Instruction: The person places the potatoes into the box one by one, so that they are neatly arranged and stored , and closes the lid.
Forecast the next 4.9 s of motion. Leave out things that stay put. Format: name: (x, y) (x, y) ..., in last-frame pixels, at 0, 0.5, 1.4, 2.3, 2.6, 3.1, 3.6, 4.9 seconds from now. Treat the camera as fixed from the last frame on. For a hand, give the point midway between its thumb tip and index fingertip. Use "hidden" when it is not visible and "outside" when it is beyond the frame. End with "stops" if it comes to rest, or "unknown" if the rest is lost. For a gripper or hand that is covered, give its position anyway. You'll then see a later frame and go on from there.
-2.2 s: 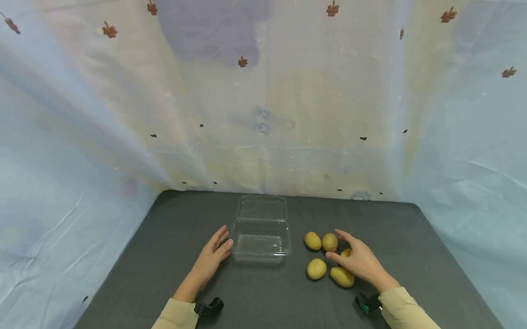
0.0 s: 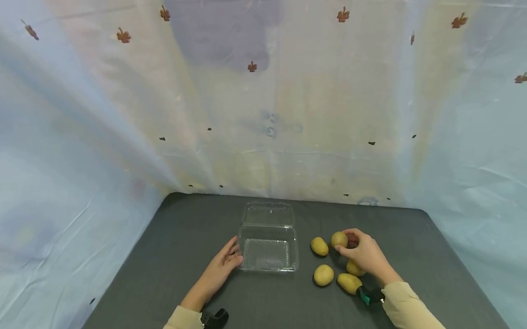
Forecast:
round brownish potato: (339, 240) (316, 236) (269, 241) (250, 245) (251, 246) (248, 258) stops
right hand: (335, 241) (313, 237) (265, 240) (248, 245) (248, 245) (261, 239) (330, 243) (354, 261)

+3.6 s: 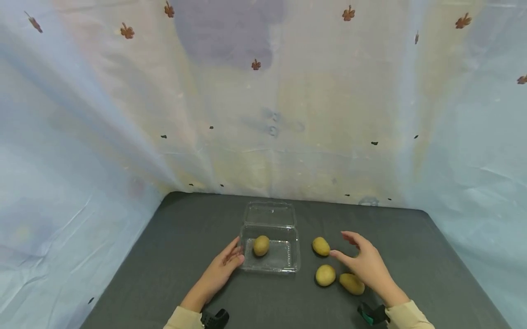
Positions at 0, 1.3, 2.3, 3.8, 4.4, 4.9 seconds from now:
flat round yellow potato: hidden (359, 264) (358, 264) (286, 249) (267, 245) (268, 245)
right hand: (333, 243) (356, 261) (355, 262) (279, 249) (261, 245) (262, 246)

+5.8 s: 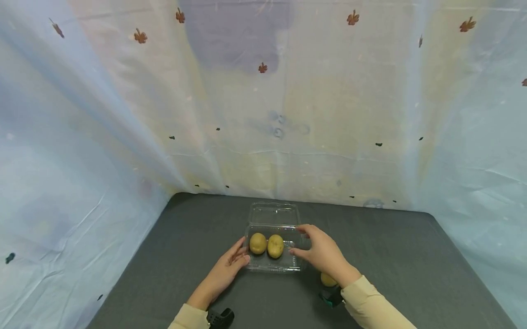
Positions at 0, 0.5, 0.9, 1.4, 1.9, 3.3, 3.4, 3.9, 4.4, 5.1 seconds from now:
long oval yellow potato: (357, 286) (357, 286) (357, 286) (357, 286) (358, 285) (362, 285) (361, 285) (359, 281) (340, 252) (297, 242)
right hand: (289, 241) (326, 253) (340, 264) (341, 271) (345, 281) (354, 287) (354, 287) (350, 279) (332, 253) (290, 242)

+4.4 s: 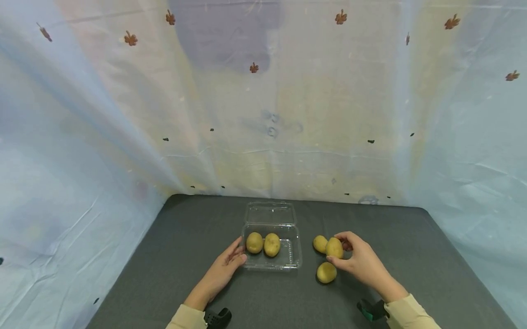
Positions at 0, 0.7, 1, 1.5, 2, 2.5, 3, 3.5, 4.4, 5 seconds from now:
long oval yellow potato: (334, 249) (292, 239) (288, 241) stops
right hand: (327, 249) (286, 240) (281, 241) (278, 241) (278, 243) (287, 236) (308, 243) (318, 258) (321, 272) (326, 273)

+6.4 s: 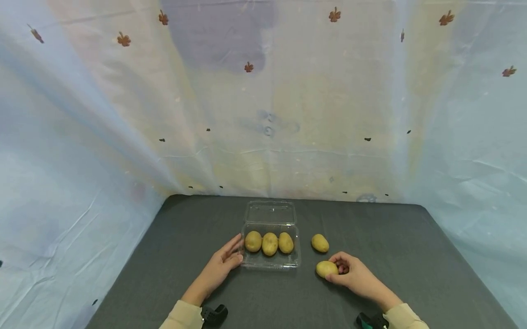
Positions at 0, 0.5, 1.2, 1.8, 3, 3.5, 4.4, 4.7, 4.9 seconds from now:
pale yellow potato: (327, 270) (326, 256) (302, 249) (281, 244) (256, 251) (253, 257) stops
right hand: (325, 272) (323, 258) (299, 252) (276, 246) (251, 252) (250, 256) (275, 240) (290, 238) (298, 239)

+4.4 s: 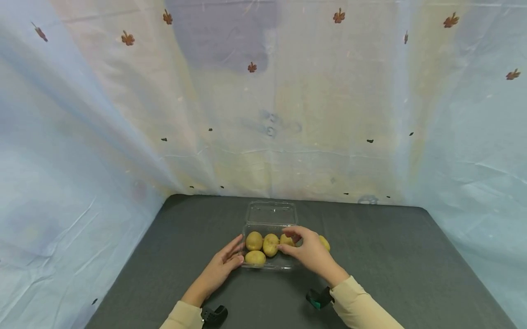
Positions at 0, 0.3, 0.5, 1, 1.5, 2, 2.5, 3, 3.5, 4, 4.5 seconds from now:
small oval yellow potato: (324, 243) (324, 243) (324, 243) (324, 243) (321, 244) (321, 244) (320, 245) (321, 246) (320, 245) (316, 239) (305, 237)
right hand: (275, 241) (291, 240) (299, 241) (310, 243) (316, 242) (316, 243) (315, 245) (316, 246) (314, 245) (310, 239) (299, 237)

